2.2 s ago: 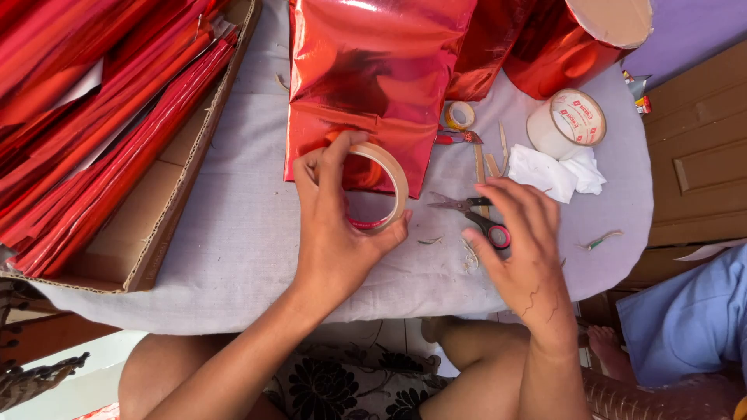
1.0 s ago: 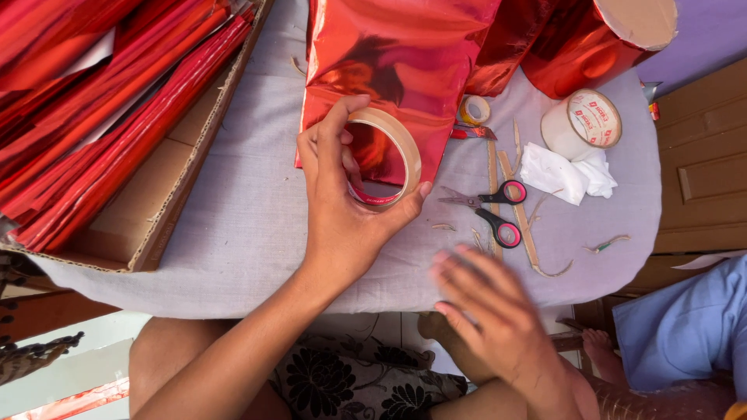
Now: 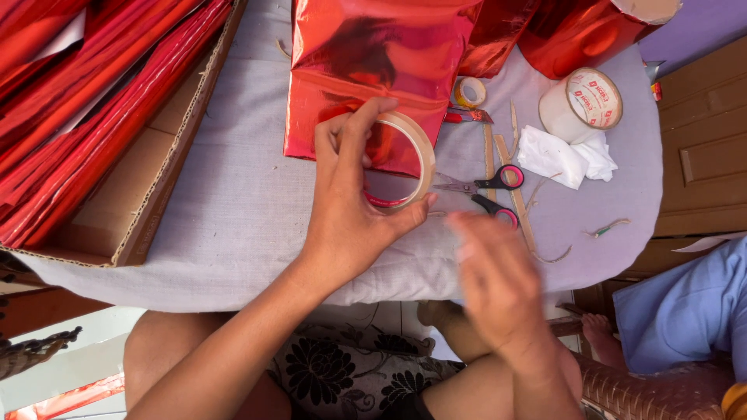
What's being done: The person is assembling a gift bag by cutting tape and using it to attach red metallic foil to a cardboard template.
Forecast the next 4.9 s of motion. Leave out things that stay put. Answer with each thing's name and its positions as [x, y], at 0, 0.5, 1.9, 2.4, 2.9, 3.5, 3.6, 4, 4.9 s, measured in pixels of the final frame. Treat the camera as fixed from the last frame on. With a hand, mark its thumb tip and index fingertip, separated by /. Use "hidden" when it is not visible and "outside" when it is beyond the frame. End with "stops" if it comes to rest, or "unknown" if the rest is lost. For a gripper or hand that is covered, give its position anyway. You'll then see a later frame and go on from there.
narrow clear tape roll with red-labelled core: [392, 162] [384, 157] [386, 160] [381, 161] [385, 162] [386, 163] [384, 161] [387, 162] [447, 230]
left hand: [429, 200]/[387, 103] [424, 196]/[373, 99] [424, 200]/[378, 103] [419, 201]/[370, 102] [423, 202]/[377, 106] [423, 202]/[377, 104] [423, 201]/[377, 103] [425, 200]/[380, 103] [456, 285]/[475, 186]
right hand: [466, 255]/[453, 218] [404, 322]/[385, 281] [410, 267]/[404, 255] [453, 244]/[455, 236] [413, 271]/[409, 261] [431, 247]/[439, 200] [438, 258]/[448, 200] [440, 274]/[444, 217] [442, 273]/[486, 238]

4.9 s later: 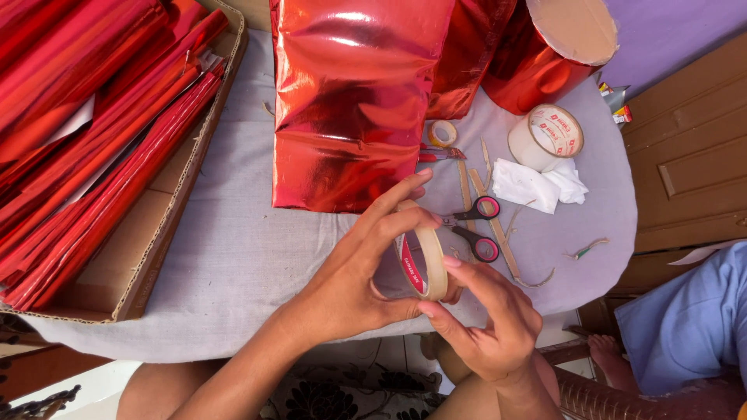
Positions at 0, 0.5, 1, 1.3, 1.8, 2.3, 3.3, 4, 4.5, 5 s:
narrow clear tape roll with red-labelled core: [420, 261] [410, 250] [404, 247] [403, 247] [404, 250] [404, 248] stops
left hand: [433, 312]/[435, 221] [426, 305]/[430, 213] [426, 290]/[422, 208] [425, 288]/[424, 205] [426, 295]/[424, 209] [421, 296]/[428, 210] [419, 288]/[418, 211] [422, 285]/[416, 211] stops
right hand: [422, 301]/[458, 265] [429, 282]/[454, 261] [433, 272]/[450, 272] [435, 268]/[453, 249] [435, 271]/[452, 259] [430, 275]/[447, 248] [430, 267]/[448, 253] [429, 266]/[460, 253] [428, 266]/[449, 258] [425, 266]/[445, 270]

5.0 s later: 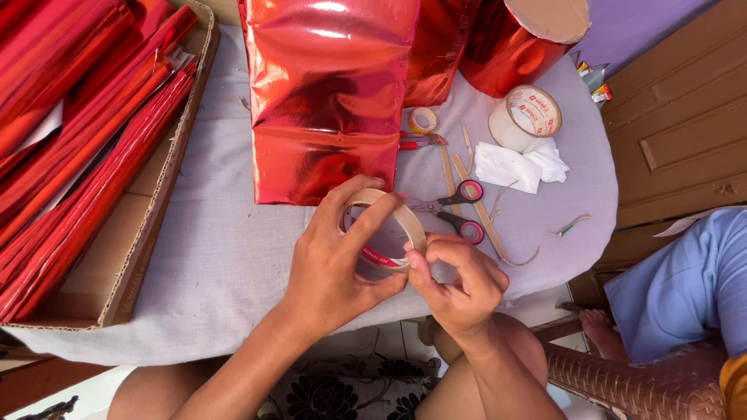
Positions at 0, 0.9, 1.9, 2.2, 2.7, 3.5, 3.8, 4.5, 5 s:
narrow clear tape roll with red-labelled core: [384, 231] [386, 236] [386, 243] [386, 245] [386, 249] [396, 401] [386, 383] [384, 384] [382, 388]
left hand: [405, 268]/[398, 197] [393, 284]/[413, 206] [401, 293]/[405, 198] [400, 293]/[404, 199] [403, 299]/[403, 204] [409, 356]/[412, 364] [397, 349]/[403, 347] stops
right hand: [411, 252]/[430, 255] [430, 257]/[430, 241] [428, 253]/[433, 239] [434, 260]/[432, 242] [437, 257]/[433, 247] [441, 303]/[438, 294] [406, 301]/[406, 295] [398, 290]/[402, 262] [477, 242]/[474, 199]

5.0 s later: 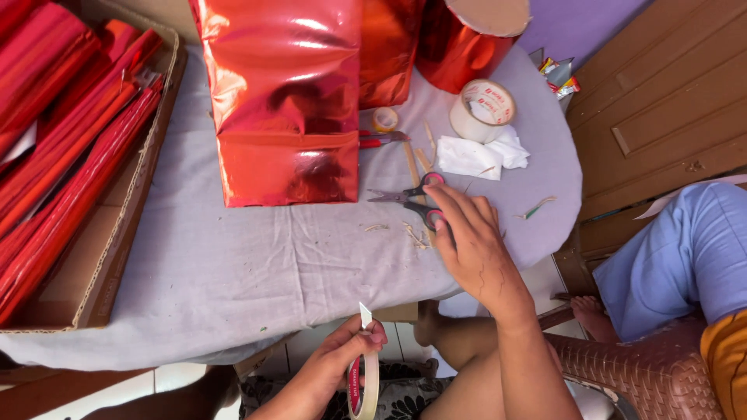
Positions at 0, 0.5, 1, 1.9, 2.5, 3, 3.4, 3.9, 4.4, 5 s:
narrow clear tape roll with red-labelled core: [363, 380] [369, 380] [362, 374] [361, 377] [355, 371] [356, 373] [366, 392] [363, 374] [344, 370] [321, 373]
black and pink scissors: [409, 199] [428, 223] [420, 310] [390, 319] [397, 300] [374, 306] [374, 307] [373, 327] [354, 324] [304, 285]
left hand: [371, 342]/[382, 342] [377, 338]/[389, 347] [365, 329]/[378, 342] [363, 325]/[379, 348] [360, 321]/[377, 343] [362, 321]/[376, 346] [378, 344]/[390, 370] [385, 379]/[388, 356] [367, 380]/[353, 334] [339, 350]/[347, 339]
right hand: [437, 229]/[428, 187] [443, 232]/[429, 206] [454, 349]/[460, 335] [418, 348]/[433, 336] [403, 329]/[376, 287] [401, 329]/[363, 290] [406, 326]/[364, 287] [402, 339]/[371, 317] [385, 333]/[357, 306] [343, 295]/[313, 269]

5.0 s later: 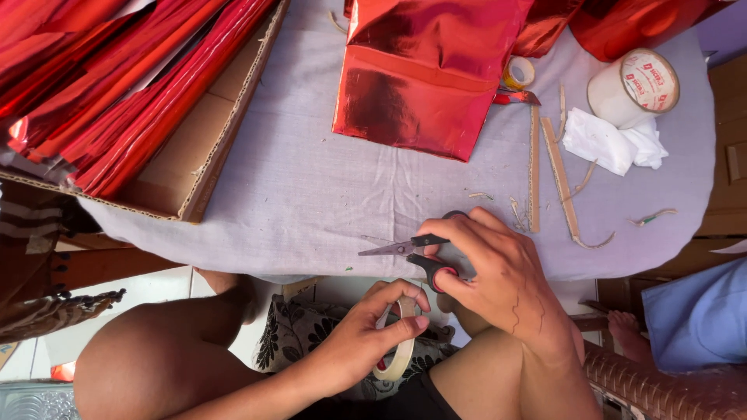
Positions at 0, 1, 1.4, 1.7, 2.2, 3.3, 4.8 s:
narrow clear tape roll with red-labelled core: [394, 339] [397, 349] [391, 352] [393, 354] [432, 351] [443, 350] [438, 358]
black and pink scissors: [413, 250] [458, 310] [456, 311] [500, 304] [477, 305] [487, 259] [510, 320]
left hand: [421, 323]/[427, 313] [413, 299]/[433, 331] [408, 301]/[426, 333] [421, 328]/[435, 333] [459, 371]/[468, 336] [469, 325]/[475, 331] [459, 316]/[471, 345]
right hand: [443, 270]/[423, 235] [483, 346]/[509, 336] [481, 345]/[510, 338] [495, 341]/[480, 312] [488, 325]/[465, 299] [507, 269]/[505, 233] [534, 352]/[561, 348]

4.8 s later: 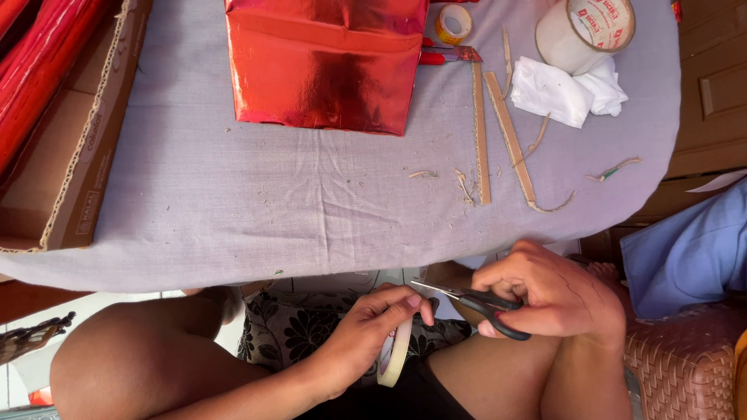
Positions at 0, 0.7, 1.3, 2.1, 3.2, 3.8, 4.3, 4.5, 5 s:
narrow clear tape roll with red-labelled core: [394, 346] [389, 345] [378, 351] [321, 338] [318, 352] [314, 353] [317, 351] [337, 364] [389, 348]
black and pink scissors: [466, 299] [458, 271] [421, 303] [332, 250] [369, 297] [403, 306] [343, 282] [374, 286] [424, 300]
left hand: [414, 300]/[428, 329] [411, 303]/[427, 325] [406, 318]/[422, 333] [341, 301]/[347, 292] [326, 293]/[352, 320] [324, 294]/[349, 320] [329, 294]/[350, 324] [356, 321]/[374, 335] [422, 357]/[426, 326]
right hand: [491, 331]/[519, 324] [459, 307]/[436, 254] [427, 328]/[417, 287] [351, 260]/[319, 238] [392, 335]/[412, 322] [424, 357]/[428, 330] [349, 319]/[321, 260] [372, 307]/[344, 265] [441, 314]/[416, 285]

